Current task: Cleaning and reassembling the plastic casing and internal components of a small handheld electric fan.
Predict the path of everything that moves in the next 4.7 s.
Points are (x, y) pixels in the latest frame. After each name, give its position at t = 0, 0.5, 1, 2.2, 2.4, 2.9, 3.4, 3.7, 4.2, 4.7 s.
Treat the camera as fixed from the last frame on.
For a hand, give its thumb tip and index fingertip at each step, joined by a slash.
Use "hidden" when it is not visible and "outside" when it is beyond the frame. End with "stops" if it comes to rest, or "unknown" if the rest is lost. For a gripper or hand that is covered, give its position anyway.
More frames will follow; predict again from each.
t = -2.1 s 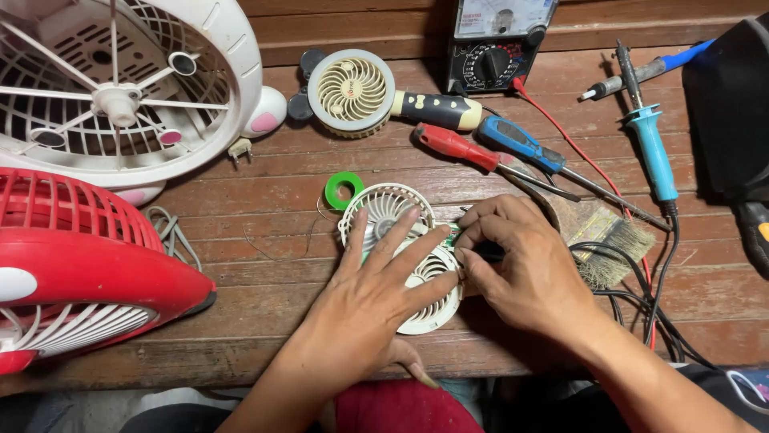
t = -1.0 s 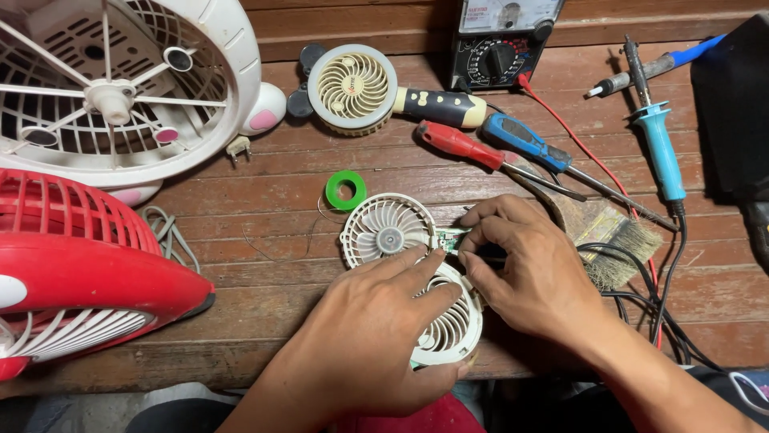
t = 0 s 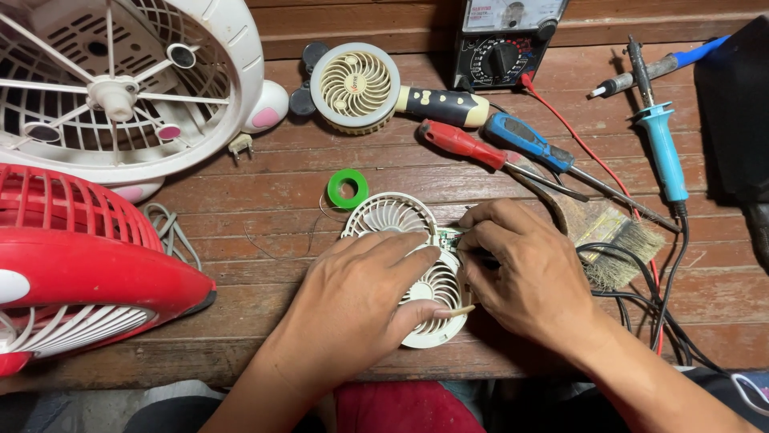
mint green fan front casing with ears and spiral grille: (433, 296) (424, 294) (432, 307) (438, 308) (439, 307) (440, 309) (441, 287) (441, 284) (439, 289) (440, 293)
left hand: (450, 312)/(438, 252) (413, 273)/(400, 227) (439, 292)/(437, 250) (459, 294)/(433, 247) (460, 293)/(433, 246) (459, 297)/(437, 245) (460, 299)/(439, 248) (462, 303)/(441, 245) (467, 308)/(441, 244) (460, 311)/(437, 245)

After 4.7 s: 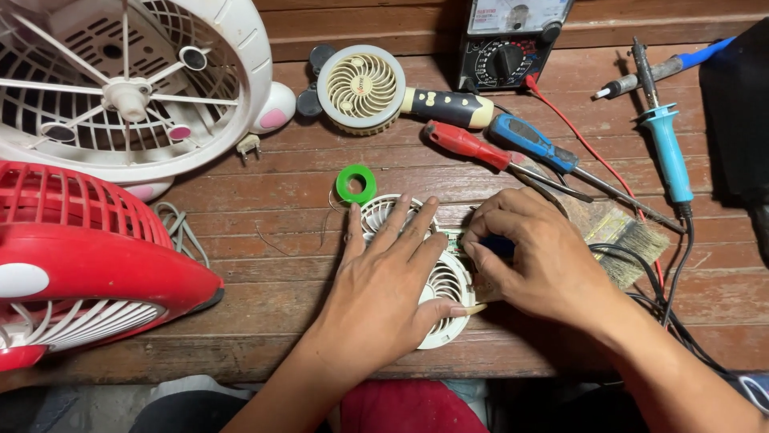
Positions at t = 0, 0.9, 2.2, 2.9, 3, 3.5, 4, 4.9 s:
mint green fan front casing with ears and spiral grille: (445, 292) (438, 295) (433, 227) (427, 207) (423, 209) (424, 212) (426, 209) (422, 221)
fan rear casing with blades, circuit board and battery: (408, 224) (437, 236) (384, 265) (403, 244) (397, 244) (390, 252) (388, 251) (378, 258)
left hand: (464, 310)/(442, 245) (456, 297)/(437, 231) (338, 174)/(349, 170) (458, 283)/(424, 268) (457, 299)/(436, 279) (458, 308)/(441, 251) (453, 303)/(438, 248) (422, 294)/(444, 259)
right hand: (470, 245)/(473, 249) (475, 282)/(484, 240) (482, 275)/(485, 211) (478, 242)/(480, 202) (472, 240)/(476, 200) (462, 254)/(471, 236) (459, 249)/(480, 227) (458, 257)/(482, 210)

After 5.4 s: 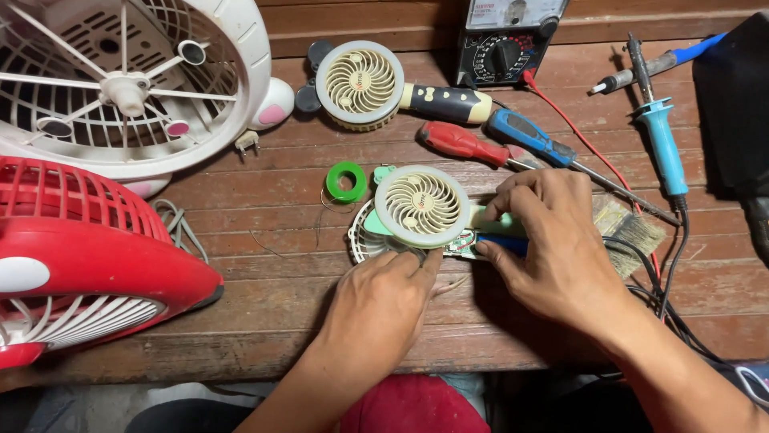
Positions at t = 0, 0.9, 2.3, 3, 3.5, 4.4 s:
left hand: (424, 289)/(439, 247) (462, 307)/(448, 272) (464, 304)/(437, 303) (470, 307)/(442, 297) (468, 305)/(443, 296) (466, 318)/(449, 296)
right hand: (482, 247)/(492, 218) (497, 261)/(467, 259) (466, 275)/(468, 272) (478, 265)/(470, 267) (475, 267)/(468, 268) (490, 259)/(502, 209)

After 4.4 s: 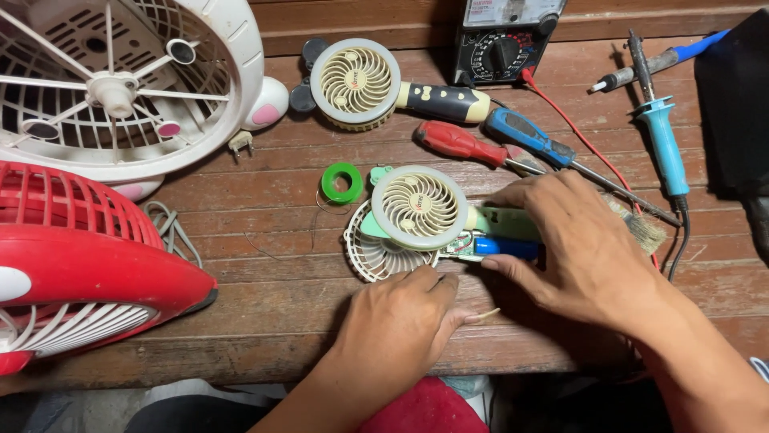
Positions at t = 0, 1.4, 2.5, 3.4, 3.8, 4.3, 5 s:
mint green fan front casing with ears and spiral grille: (430, 210) (419, 232) (420, 229) (419, 207) (422, 197) (442, 173) (459, 174)
fan rear casing with blades, circuit board and battery: (396, 255) (385, 275) (386, 271) (345, 232) (360, 211) (381, 203) (375, 212)
left hand: (464, 318)/(446, 296) (500, 370)/(471, 352) (493, 352)/(479, 338) (487, 275)/(476, 219) (420, 245)/(460, 209) (405, 223)/(420, 192) (429, 239)/(426, 201)
right hand: (487, 260)/(500, 208) (482, 261)/(476, 224) (480, 277)/(480, 225) (472, 268)/(479, 219) (450, 277)/(455, 235) (476, 246)/(454, 226) (479, 248)/(464, 230)

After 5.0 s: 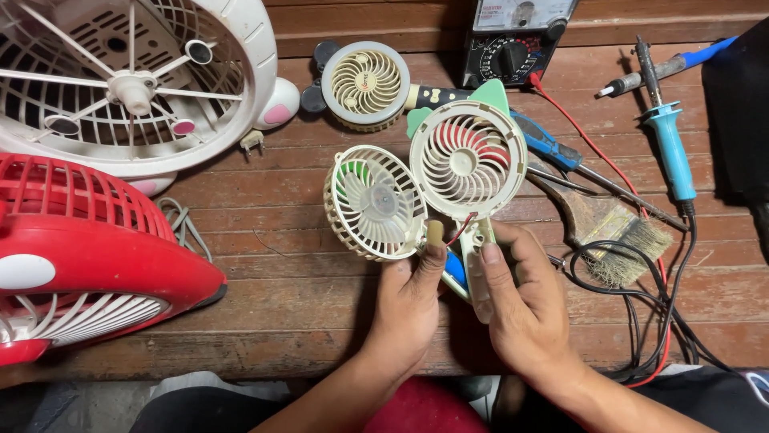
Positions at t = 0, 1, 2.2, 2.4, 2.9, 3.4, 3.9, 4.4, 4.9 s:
mint green fan front casing with ears and spiral grille: (469, 176) (403, 164) (437, 178) (446, 179) (452, 179) (457, 182) (456, 182) (464, 185) (449, 175)
fan rear casing with blades, circuit board and battery: (384, 212) (330, 177) (375, 200) (384, 202) (394, 203) (401, 205) (400, 205) (404, 208) (382, 205)
small white plastic button piece: hidden (471, 231) (489, 221) (486, 230) (474, 238) hidden hidden hidden (459, 230)
left hand: (439, 238)/(435, 202) (387, 210)/(376, 165) (435, 230)/(434, 199) (443, 238)/(436, 206) (456, 243)/(444, 212) (460, 248)/(445, 235) (459, 248)/(441, 231) (460, 253)/(445, 230) (443, 241)/(433, 208)
right hand: (488, 248)/(472, 231) (539, 199)/(534, 182) (496, 228)/(489, 194) (490, 239)/(477, 217) (486, 240)/(482, 222) (478, 242)/(471, 238) (471, 243)/(468, 234) (466, 245)/(475, 238) (472, 242)/(471, 249)

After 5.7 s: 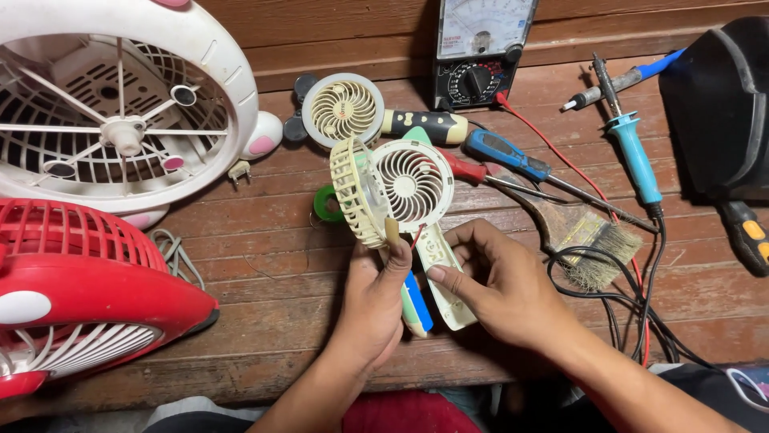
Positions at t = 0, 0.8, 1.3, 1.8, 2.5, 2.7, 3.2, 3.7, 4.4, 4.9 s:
mint green fan front casing with ears and spiral grille: (415, 202) (398, 200) (359, 207) (387, 190) (368, 198) (360, 216) (372, 223) (380, 225) (385, 229) (383, 232)
fan rear casing with blades, circuit board and battery: (368, 209) (368, 217) (400, 199) (414, 184) (393, 199) (388, 220) (429, 191) (441, 181) (460, 187) (450, 183)
left hand: (403, 243)/(396, 201) (415, 254)/(405, 213) (431, 277)/(421, 244) (431, 287)/(427, 235) (342, 239)/(380, 192) (329, 232)/(365, 196) (338, 232)/(387, 180) (368, 225)/(396, 187) (436, 251)/(416, 202) (438, 250)/(435, 214)
right hand: (434, 273)/(446, 255) (416, 305)/(422, 265) (430, 281)/(447, 256) (463, 261)/(464, 237) (465, 273)/(457, 247) (458, 273)/(456, 259) (450, 274)/(450, 252) (460, 253)/(430, 230) (478, 260)/(458, 232) (474, 250)/(468, 218)

